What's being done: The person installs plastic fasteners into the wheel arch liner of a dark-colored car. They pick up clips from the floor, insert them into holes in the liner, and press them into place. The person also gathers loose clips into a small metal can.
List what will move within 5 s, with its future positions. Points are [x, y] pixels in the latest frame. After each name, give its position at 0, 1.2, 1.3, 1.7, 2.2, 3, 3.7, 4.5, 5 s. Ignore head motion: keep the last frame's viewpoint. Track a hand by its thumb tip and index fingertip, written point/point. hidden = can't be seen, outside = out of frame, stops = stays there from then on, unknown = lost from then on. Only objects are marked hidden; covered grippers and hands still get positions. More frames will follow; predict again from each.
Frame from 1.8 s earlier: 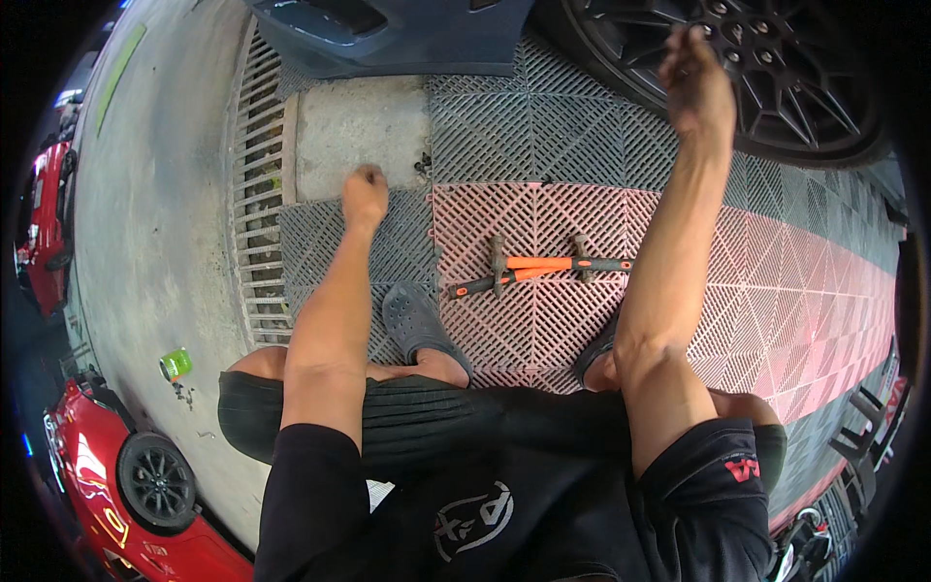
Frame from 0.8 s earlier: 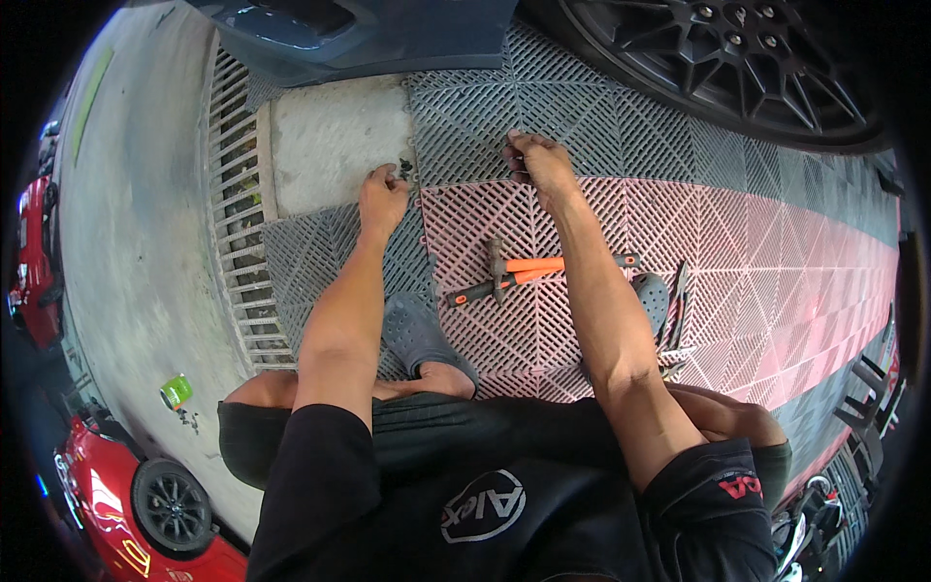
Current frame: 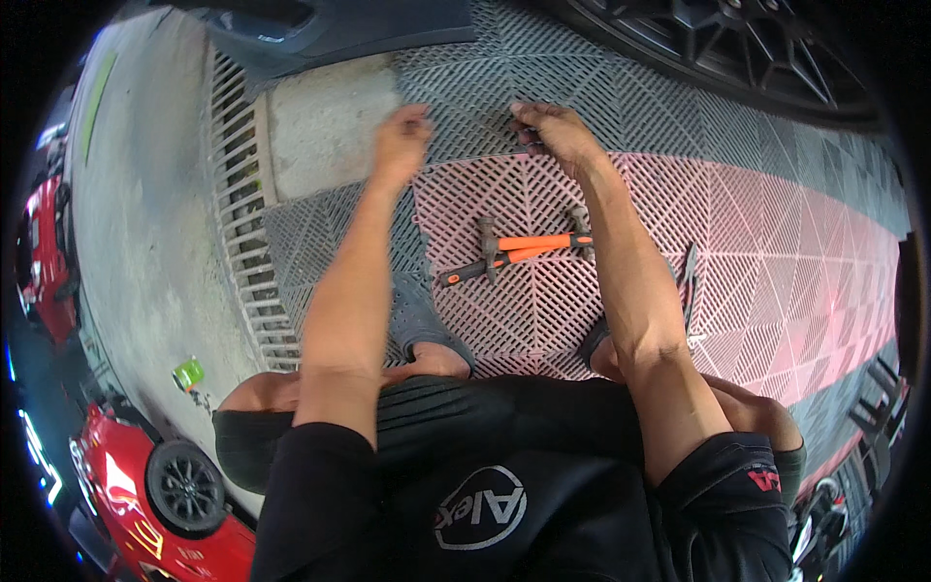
black plastic push clip: hidden [475, 88] [480, 89] [513, 74] [508, 50] outside hidden hidden hidden
left hand: [427, 128]/[427, 111] [474, 86]/[474, 89] [477, 83]/[478, 87] [507, 73]/[506, 73] [469, 59]/[470, 64] [448, 9]/[454, 19] [455, 205]/[430, 191] [475, 208]/[452, 190] [470, 104]/[440, 69]
right hand: [520, 111]/[514, 114] [488, 84]/[482, 88] [488, 83]/[486, 88] [524, 71]/[512, 70] [555, 56]/[550, 60] outside unknown

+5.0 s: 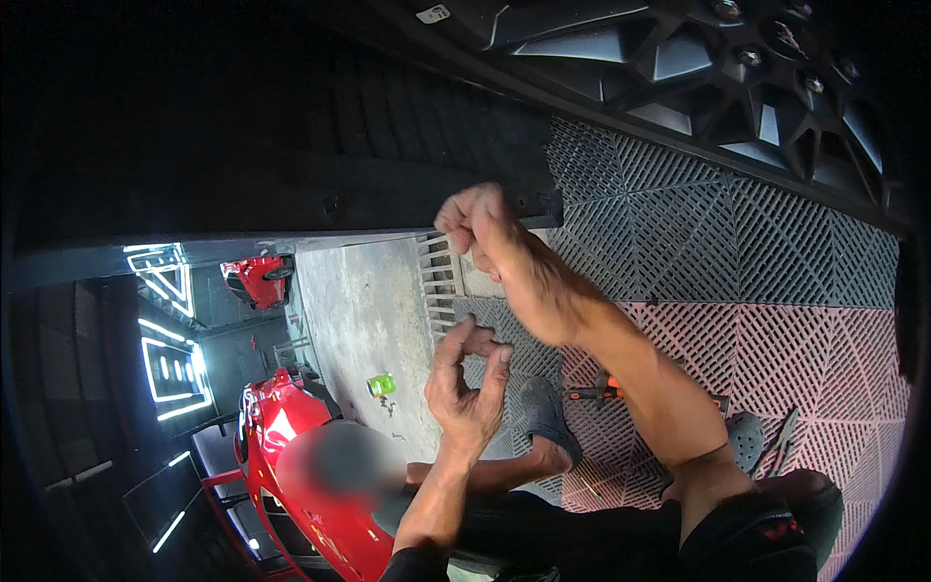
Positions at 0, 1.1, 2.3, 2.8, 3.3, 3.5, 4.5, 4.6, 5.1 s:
black plastic fastener pin: hidden [404, 206] [351, 201] [351, 202] [346, 202] [349, 199] [368, 204] [370, 216] [375, 196]
left hand: [505, 349]/[482, 328] [445, 340]/[415, 308] [456, 342]/[447, 325] [463, 340]/[454, 324] [467, 340]/[461, 322] [470, 337]/[463, 320] [473, 340]/[465, 323] [475, 340]/[468, 324] [482, 338]/[477, 324]
right hand: [484, 214]/[449, 233] [418, 217]/[404, 201] [360, 204]/[353, 201] [364, 205]/[357, 213] [349, 205]/[345, 204] [356, 196]/[349, 191] [379, 210]/[367, 198] [381, 217]/[368, 205] [377, 209]/[368, 201]

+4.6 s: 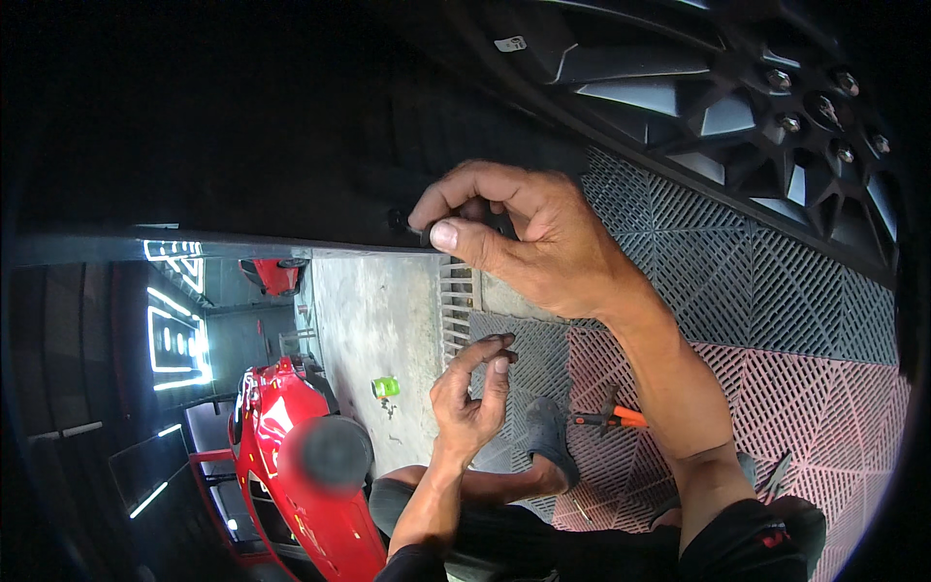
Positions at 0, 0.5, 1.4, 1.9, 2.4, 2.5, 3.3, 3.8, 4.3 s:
black plastic fastener pin: [426, 234] [434, 216] [415, 219] [403, 219] hidden hidden hidden hidden hidden
left hand: [500, 360]/[495, 344] [507, 358]/[505, 344] [512, 361]/[509, 347] [513, 361]/[512, 346] [503, 375]/[503, 363] [504, 374]/[502, 363] [570, 300]/[572, 284] [559, 298]/[557, 287] [573, 309]/[576, 305]
right hand: [438, 237]/[424, 223] [436, 229]/[425, 219] [422, 223]/[408, 211] [408, 222]/[407, 210] [387, 232]/[413, 203] [372, 218]/[418, 193] [690, 187]/[686, 212] [624, 286]/[627, 276] [583, 314]/[583, 301]

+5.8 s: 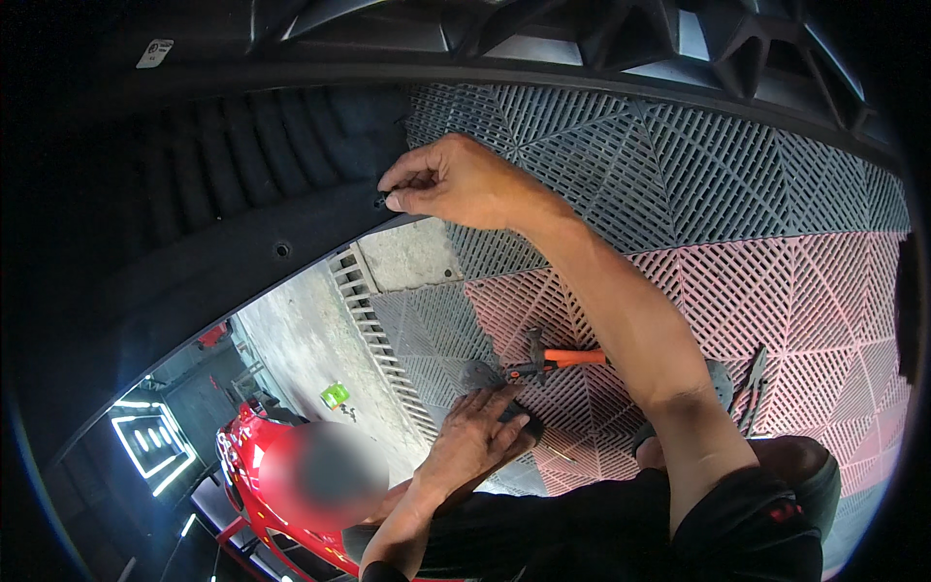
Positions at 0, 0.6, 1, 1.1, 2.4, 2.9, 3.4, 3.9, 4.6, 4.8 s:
black plastic push clip: [381, 199] [387, 200] [380, 199] [380, 194] [375, 207] [377, 182] hidden hidden [455, 357] [470, 321]
left hand: [525, 426]/[516, 388] [527, 431]/[517, 396] [531, 432]/[521, 397] [532, 432]/[524, 397] [536, 431]/[531, 397] [540, 432]/[530, 398] [526, 422]/[519, 389] [531, 425]/[528, 397] [457, 370]/[453, 355] [469, 367]/[469, 355]
right hand: [392, 207]/[388, 189] [397, 209]/[388, 192] [385, 205]/[384, 195] [384, 203]/[385, 192] [388, 211]/[382, 200] [387, 193]/[372, 178] [546, 188]/[543, 183] [509, 246]/[506, 241] [466, 356]/[474, 356] [589, 244]/[583, 240]

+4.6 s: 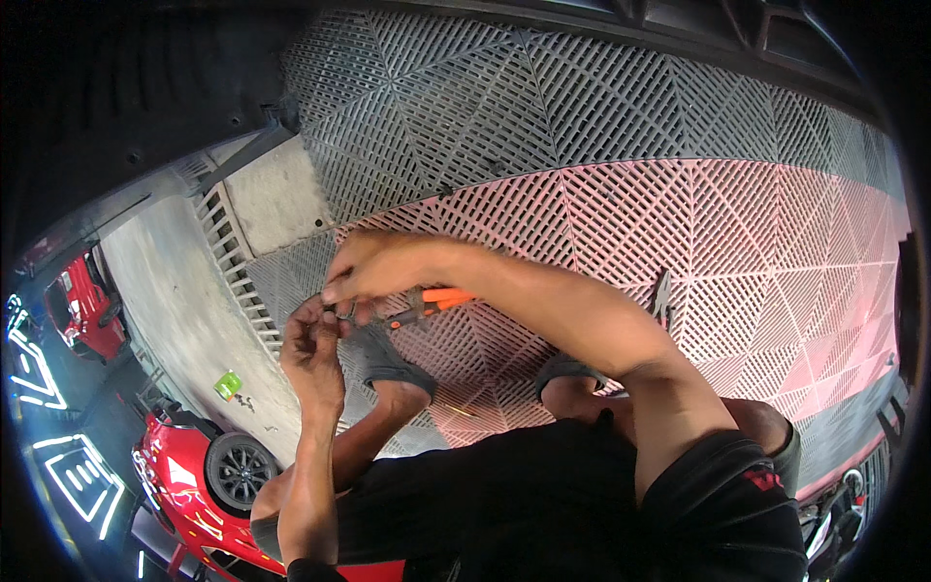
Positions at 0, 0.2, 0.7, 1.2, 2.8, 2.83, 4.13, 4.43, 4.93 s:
black plastic push clip: [327, 306] [340, 259] [387, 131] [256, 114] [237, 123] stops
black plastic fastener pin: hidden hidden hidden hidden [350, 161] [345, 163] [253, 129] stops
left hand: [328, 315]/[324, 301] [340, 310]/[340, 298] [350, 220]/[348, 218] [406, 171]/[377, 172] [352, 172]/[347, 173] [350, 170]/[345, 170] [402, 175]/[372, 169] [397, 179]/[374, 170] [406, 176]/[371, 169]
right hand: [334, 294]/[344, 297] [464, 170]/[458, 168] [391, 144]/[397, 139] [264, 120]/[255, 120] [350, 158]/[353, 150] [352, 167]/[352, 157] [258, 129]/[257, 128] [256, 130]/[257, 128] [259, 120]/[272, 125]

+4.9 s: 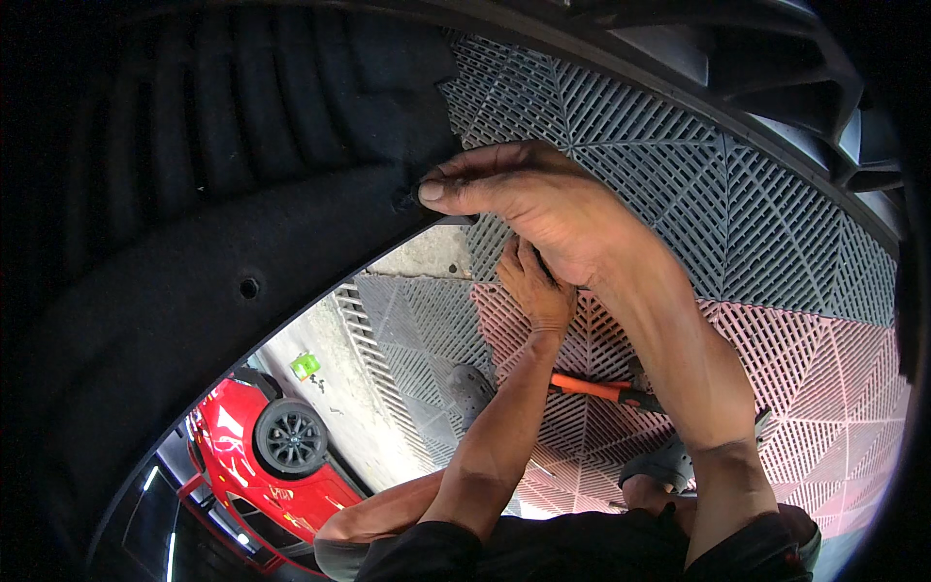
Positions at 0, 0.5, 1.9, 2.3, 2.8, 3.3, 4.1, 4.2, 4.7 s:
black plastic fastener pin: [417, 194] [422, 200] [410, 200] [419, 199] [434, 199] [422, 204] [401, 205] [414, 200] [408, 199]
right hand: [430, 197]/[437, 190] [435, 204]/[430, 197] [420, 207]/[405, 200] [419, 204]/[409, 197] [442, 205]/[427, 192] [431, 211]/[421, 201] [409, 211]/[408, 203] [416, 203]/[412, 198] [412, 202]/[414, 196]

